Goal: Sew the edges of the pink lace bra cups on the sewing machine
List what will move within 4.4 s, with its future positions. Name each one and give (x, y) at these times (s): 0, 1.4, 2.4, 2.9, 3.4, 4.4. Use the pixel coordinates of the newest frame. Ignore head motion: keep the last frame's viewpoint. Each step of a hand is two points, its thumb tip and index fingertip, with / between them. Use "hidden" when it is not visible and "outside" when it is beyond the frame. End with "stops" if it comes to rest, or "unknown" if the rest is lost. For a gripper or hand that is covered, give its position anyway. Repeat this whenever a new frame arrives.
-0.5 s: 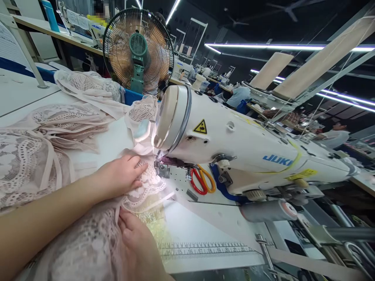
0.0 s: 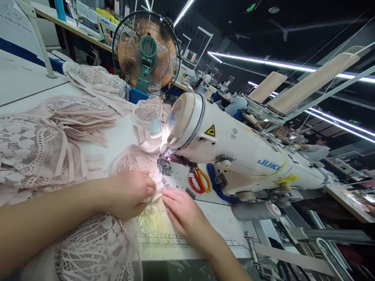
pink lace bra: (120, 215) (117, 205) (127, 194) (132, 194) (137, 192) (142, 180)
left hand: (144, 205)/(143, 204) (147, 170)/(154, 172) (148, 163)/(141, 164) (135, 182)/(147, 175) (140, 176)/(150, 170) (128, 204)/(137, 167)
right hand: (171, 210)/(159, 200) (155, 206)/(152, 189) (157, 219)/(157, 196) (157, 205)/(150, 194) (161, 196)/(156, 184) (169, 204)/(156, 190)

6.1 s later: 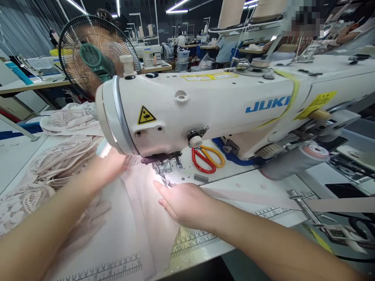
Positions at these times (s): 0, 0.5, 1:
pink lace bra: (139, 187) (135, 174) (131, 165)
right hand: (165, 201)/(159, 185) (198, 227)/(175, 226) (182, 214)/(169, 208)

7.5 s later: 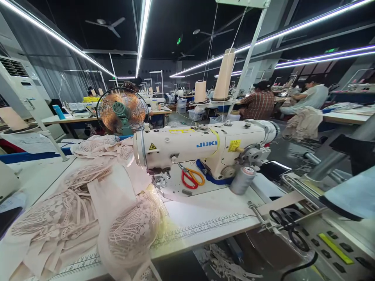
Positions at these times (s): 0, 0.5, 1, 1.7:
pink lace bra: (130, 230) (126, 240) (117, 258) (154, 272)

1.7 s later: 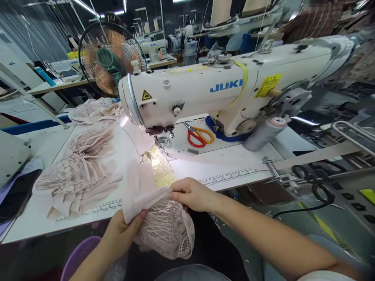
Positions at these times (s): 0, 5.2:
pink lace bra: (158, 219) (140, 179)
left hand: (148, 212)/(147, 211) (154, 159)/(158, 153)
right hand: (168, 197)/(181, 200) (135, 188)/(131, 187)

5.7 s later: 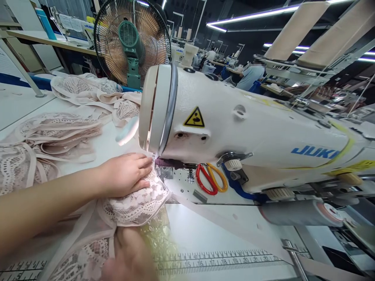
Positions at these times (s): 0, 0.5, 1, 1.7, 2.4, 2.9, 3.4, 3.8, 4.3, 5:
pink lace bra: (117, 219) (104, 217) (103, 230) (97, 226) (101, 205) (101, 202) (95, 209) (110, 206) (129, 206) (130, 204)
left hand: (148, 183)/(150, 170) (124, 190)/(140, 188) (134, 225)/(144, 221) (141, 203)/(152, 205) (145, 177)/(154, 181) (143, 167)/(148, 167) (139, 183)/(132, 186) (132, 172)/(135, 175) (147, 175)/(146, 178) (146, 174)/(144, 177)
right hand: (95, 260)/(95, 218) (120, 278)/(120, 230) (164, 205)/(163, 213) (162, 213)/(157, 205) (161, 209)/(156, 194) (161, 210)/(155, 195) (150, 228)/(144, 198) (137, 217)/(133, 223) (160, 210)/(154, 202) (160, 205)/(154, 202)

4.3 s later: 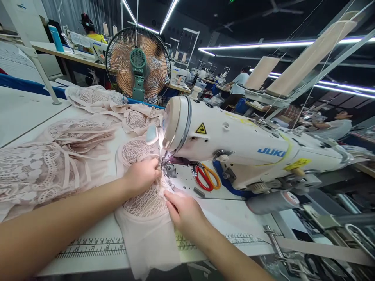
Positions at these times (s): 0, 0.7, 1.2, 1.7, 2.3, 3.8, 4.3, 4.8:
pink lace bra: (142, 199) (143, 197) (145, 192) (149, 189) (146, 182) (151, 174) (147, 165) (147, 158)
left hand: (157, 173)/(155, 177) (156, 172)/(153, 176) (156, 168)/(153, 172) (143, 202)/(147, 180) (133, 200)/(143, 168) unknown
right hand: (169, 202)/(163, 197) (169, 197)/(163, 196) (169, 192)/(163, 188) (175, 216)/(162, 199) (176, 212)/(162, 191) (181, 211)/(164, 180) (190, 231)/(176, 227) (183, 219)/(167, 208)

